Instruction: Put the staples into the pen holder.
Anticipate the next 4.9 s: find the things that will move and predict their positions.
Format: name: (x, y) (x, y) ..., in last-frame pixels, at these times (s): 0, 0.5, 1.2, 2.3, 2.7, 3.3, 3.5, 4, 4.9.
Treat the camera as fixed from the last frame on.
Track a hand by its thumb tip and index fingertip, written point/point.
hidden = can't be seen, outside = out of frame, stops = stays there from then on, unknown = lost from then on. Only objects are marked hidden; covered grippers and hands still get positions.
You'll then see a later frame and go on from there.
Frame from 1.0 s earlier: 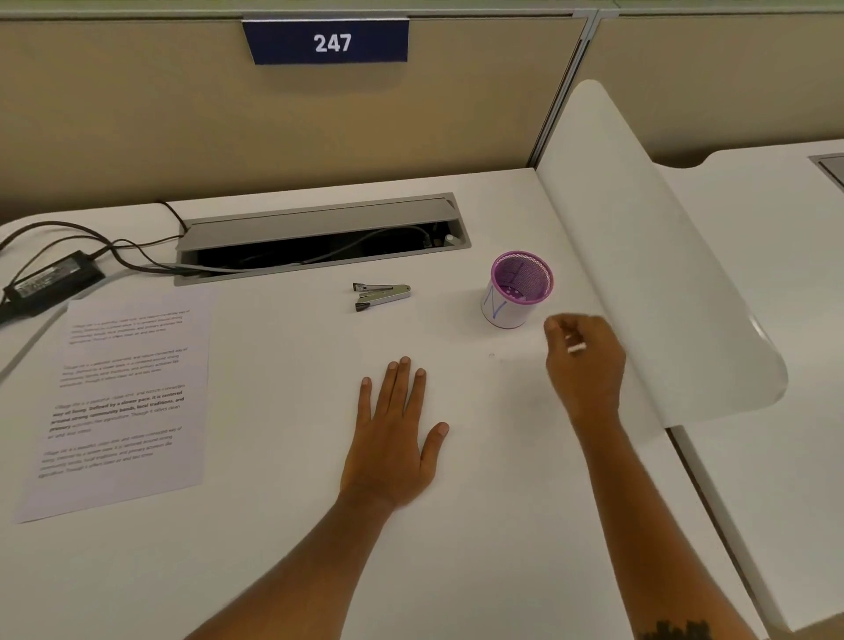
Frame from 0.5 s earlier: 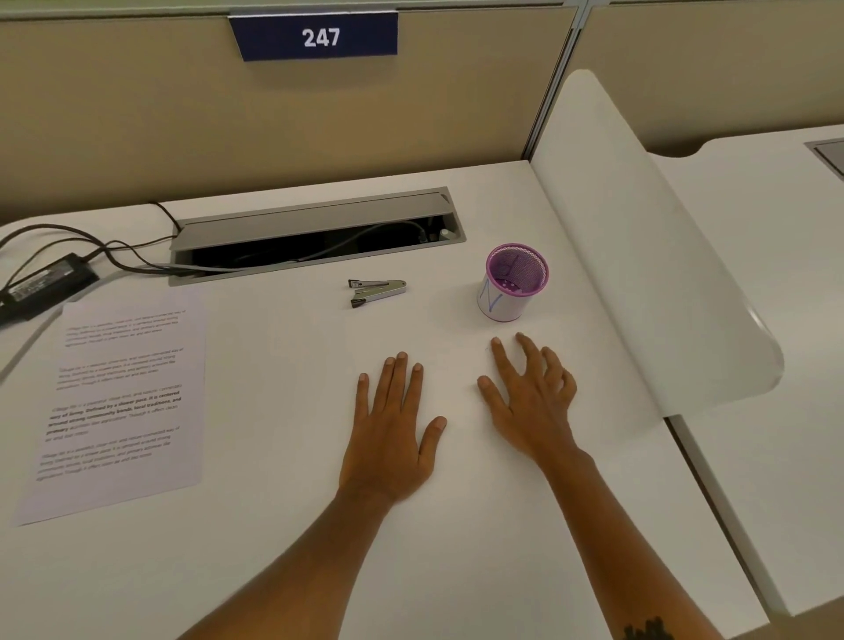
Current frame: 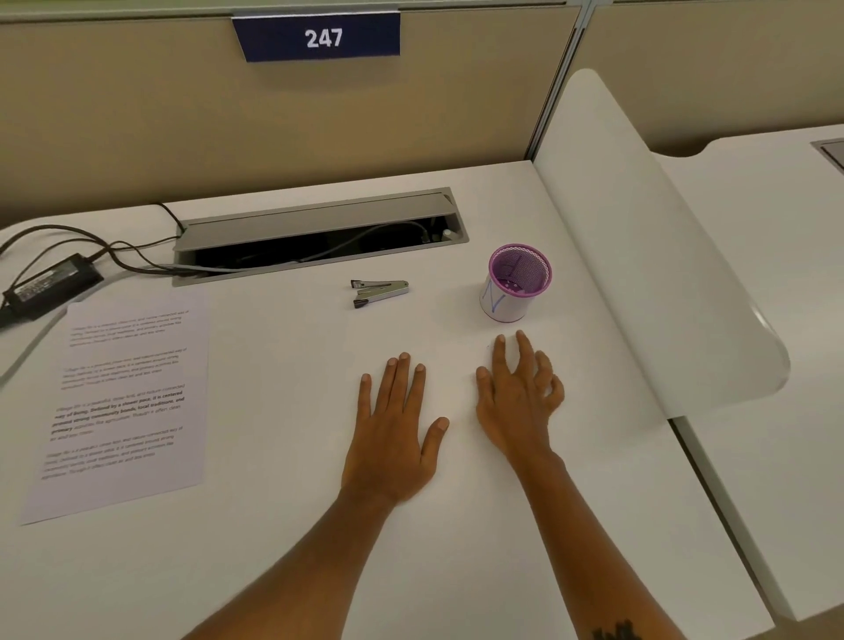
small metal staple: (489, 348) (489, 348) (489, 348) (535, 263) hidden hidden hidden hidden hidden
small metal staple: (495, 349) (495, 349) (495, 349) (495, 349) (495, 349) (493, 348) (493, 348) (494, 348) (528, 256)
right hand: (486, 372)/(505, 341) (493, 357)/(490, 338) (497, 354)/(497, 354) (548, 266)/(541, 262) (526, 324)/(527, 322) (493, 351)/(498, 346) (496, 349)/(498, 348) (506, 360)/(501, 358) (541, 260)/(534, 258)

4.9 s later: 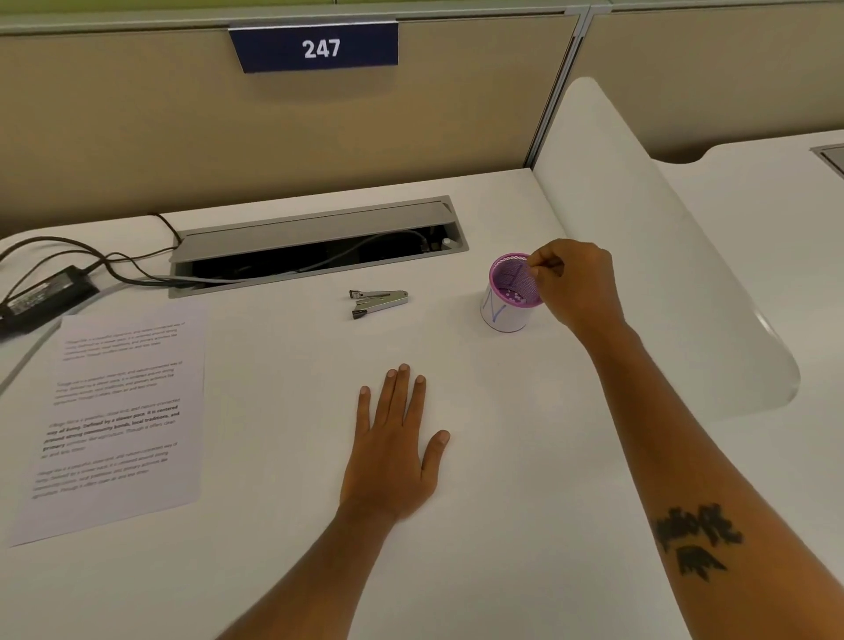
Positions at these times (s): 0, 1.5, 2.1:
small metal staple: (506, 364) (503, 363) (529, 264)
right hand: (542, 270)/(535, 268) (521, 379)/(508, 374) (540, 264)/(535, 266)

